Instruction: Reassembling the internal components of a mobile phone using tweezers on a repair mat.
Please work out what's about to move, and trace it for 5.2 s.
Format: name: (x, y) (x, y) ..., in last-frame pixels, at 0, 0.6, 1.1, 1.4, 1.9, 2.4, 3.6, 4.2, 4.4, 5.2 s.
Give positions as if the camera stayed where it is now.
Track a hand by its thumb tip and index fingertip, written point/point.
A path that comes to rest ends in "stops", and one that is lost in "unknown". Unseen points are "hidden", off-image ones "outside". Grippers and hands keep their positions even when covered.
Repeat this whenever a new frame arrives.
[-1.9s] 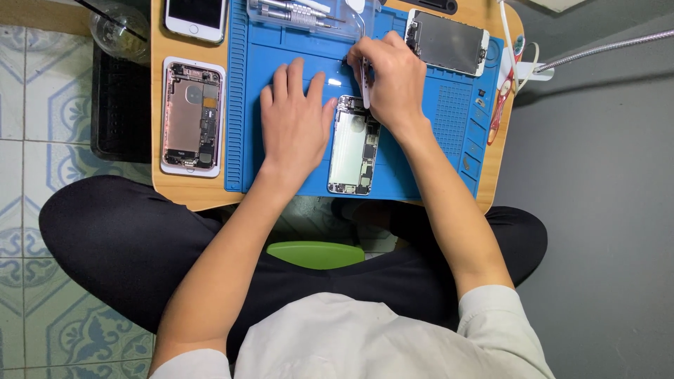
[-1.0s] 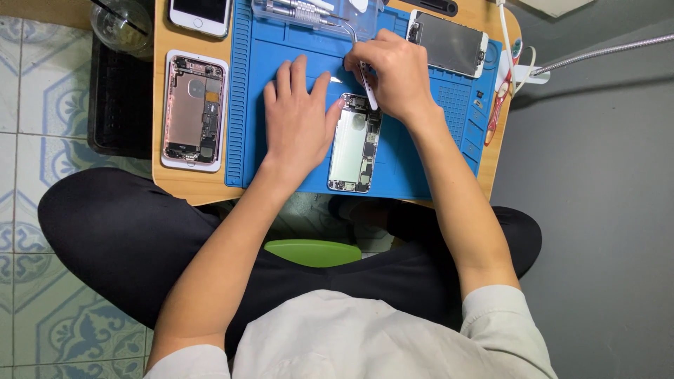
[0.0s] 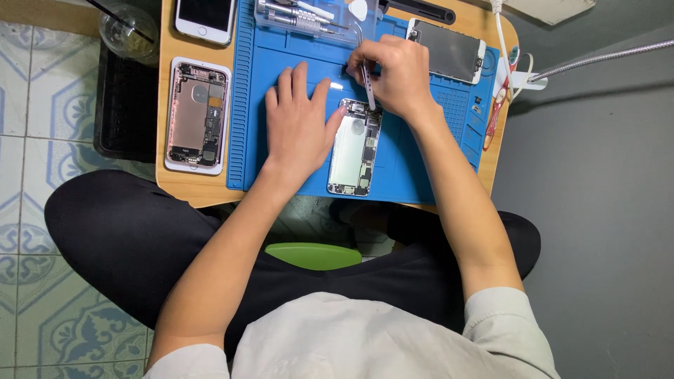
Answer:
curved metal tweezers: (366, 78) (362, 76) (382, 67) (400, 90) (374, 87) (374, 86) (382, 93) (384, 86) stops
left hand: (343, 108)/(325, 81) (345, 110)/(325, 80) (345, 111)/(326, 81) (346, 111)/(326, 81) (347, 111)/(326, 81) (349, 113)/(327, 79) (347, 121)/(327, 78) stops
right hand: (365, 66)/(354, 71) (361, 64)/(351, 66) (374, 57)/(369, 40) (385, 84)/(378, 77) (361, 82)/(358, 85) (361, 81)/(357, 83) (371, 86)/(367, 87) (371, 81)/(367, 82) stops

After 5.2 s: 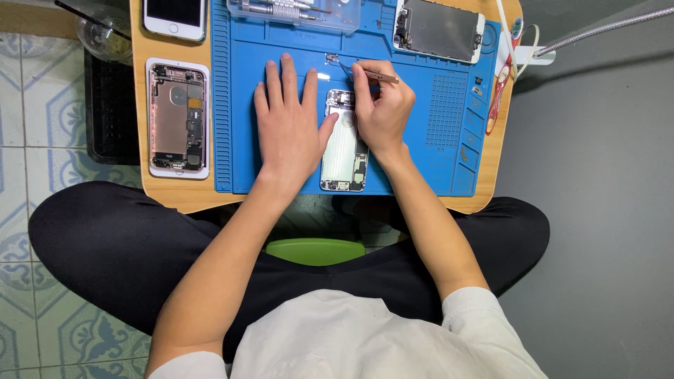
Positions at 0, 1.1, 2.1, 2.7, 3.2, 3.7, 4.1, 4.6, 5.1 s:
curved metal tweezers: (372, 74) (433, 117) (451, 86) (453, 90) (464, 95) (466, 98) (463, 109) stops
left hand: (337, 112)/(312, 67) (336, 139)/(328, 102) (338, 155)/(330, 118) (346, 175)/(332, 129) (343, 160)/(334, 115) (339, 155)/(332, 118) (342, 149)/(333, 108) (347, 142)/(331, 99) (348, 144)/(330, 100)
right hand: (358, 67)/(354, 69) (433, 115)/(438, 101) (449, 89)/(453, 82) (451, 100)/(456, 91) (462, 106)/(464, 99) (464, 107)/(468, 99) (451, 88)/(454, 82) outside outside

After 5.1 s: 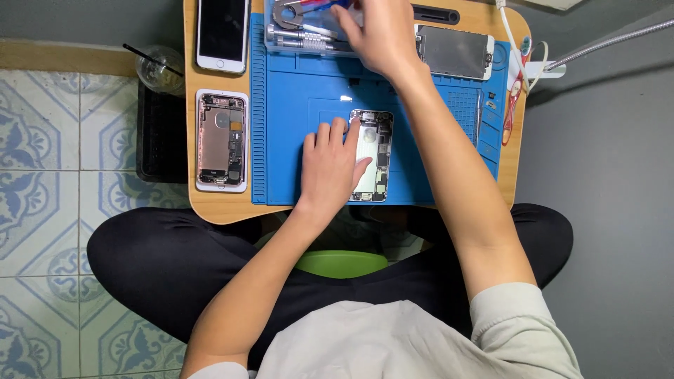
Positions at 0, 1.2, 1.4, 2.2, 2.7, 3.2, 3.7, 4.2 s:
small blue screwdriver: (331, 4) (419, 101) (413, 95) (369, 99) stops
left hand: (370, 157)/(354, 119) (378, 167)/(361, 123) stops
right hand: (341, 8)/outside (413, 107)/(423, 89) (406, 99)/(427, 79) (366, 105)/(377, 88) (364, 105)/(373, 93) (366, 105)/(367, 97) stops

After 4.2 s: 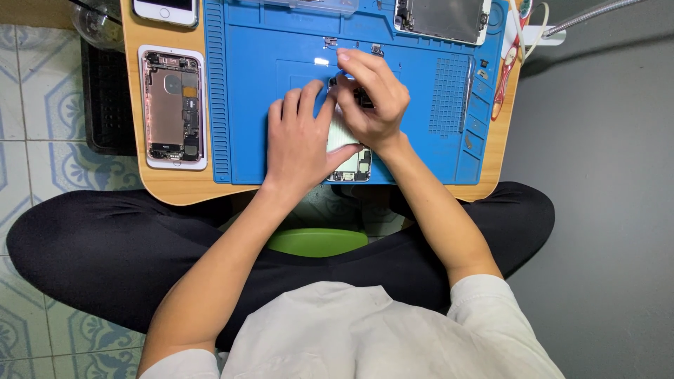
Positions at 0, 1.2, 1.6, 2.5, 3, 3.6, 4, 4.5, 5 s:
small blue screwdriver: (341, 71) (344, 74) (343, 71) (354, 79) (353, 77) (355, 77) (353, 76) (374, 58) (329, 3)
left hand: (360, 144)/(332, 92) (358, 143)/(332, 94) (357, 144)/(333, 91) (332, 106)/(322, 92) (325, 103)/(325, 101) (324, 108)/(317, 92) (327, 104)/(326, 98) (327, 98)/(332, 91) (332, 102)/(336, 99)
right hand: (341, 74)/(342, 60) (347, 74)/(345, 64) (349, 70)/(345, 58) (359, 74)/(369, 54) (355, 76)/(364, 57) (360, 74)/(370, 54) (357, 75)/(366, 56) (379, 53)/(398, 51) outside

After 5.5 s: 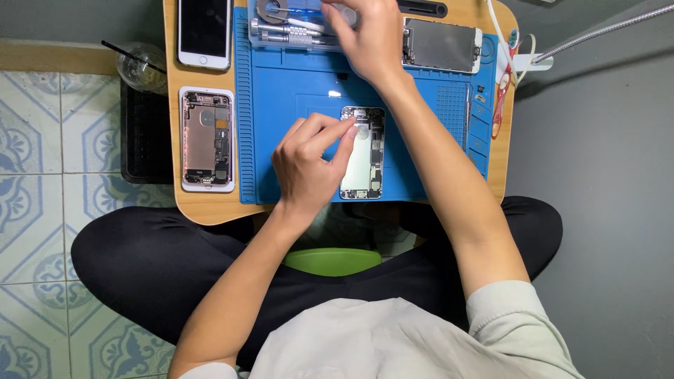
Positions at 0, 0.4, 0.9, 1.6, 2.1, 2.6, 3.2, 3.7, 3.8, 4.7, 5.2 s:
curved metal tweezers: (467, 116) (470, 110) (473, 104) (450, 117) (415, 131) (436, 113) (406, 122) (402, 120) (402, 120) (396, 122) (394, 115)
left hand: (352, 125)/(354, 123) (359, 127)/(354, 129) (356, 129)/(353, 128) (361, 130)/(356, 131) (361, 131)/(356, 131) (366, 135)/(358, 135) (358, 134)/(360, 137) (362, 135)/(358, 138) (362, 135)/(358, 139) (354, 126)/(348, 131) (346, 133)/(336, 120)
right hand: (330, 6)/(329, 7) (456, 67)/(457, 75) (467, 106)/(471, 97) (457, 97)/(447, 100) (401, 129)/(416, 98) (393, 115)/(398, 114) (392, 116)/(374, 134) (387, 116)/(371, 134) (386, 116)/(371, 135) (374, 128)/(365, 129) (373, 114)/(367, 112)

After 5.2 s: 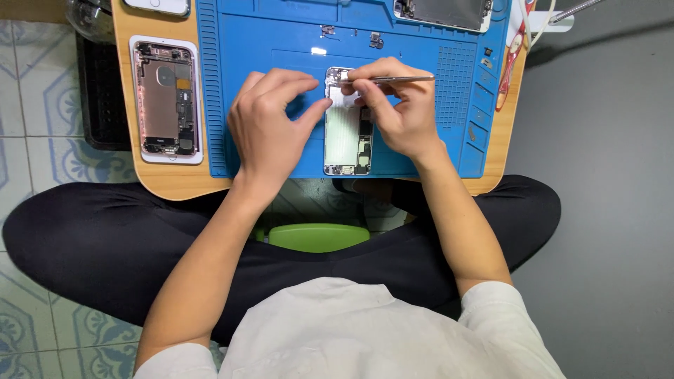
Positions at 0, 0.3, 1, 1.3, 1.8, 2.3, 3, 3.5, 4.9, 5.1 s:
curved metal tweezers: (383, 80) (370, 40) (334, 31) (333, 31) (365, 44) (338, 105) (354, 82) (336, 42) (433, 99) (430, 100)
left hand: (329, 100)/(316, 83) (301, 107)/(297, 80) (303, 97)/(302, 93) (302, 96)/(300, 93) (302, 107)/(293, 84) (297, 114)/(287, 90) (296, 114)/(287, 92) (300, 113)/(290, 88) (345, 124)/(329, 86) (346, 127)/(331, 93)
right hand: (359, 78)/(352, 75) (350, 32)/(342, 32) (319, 24)/(314, 27) (318, 24)/(313, 28) (340, 37)/(334, 38) (320, 98)/(317, 98) (330, 73)/(324, 73) (321, 34)/(317, 37) (417, 100)/(431, 83) (416, 101)/(427, 84)

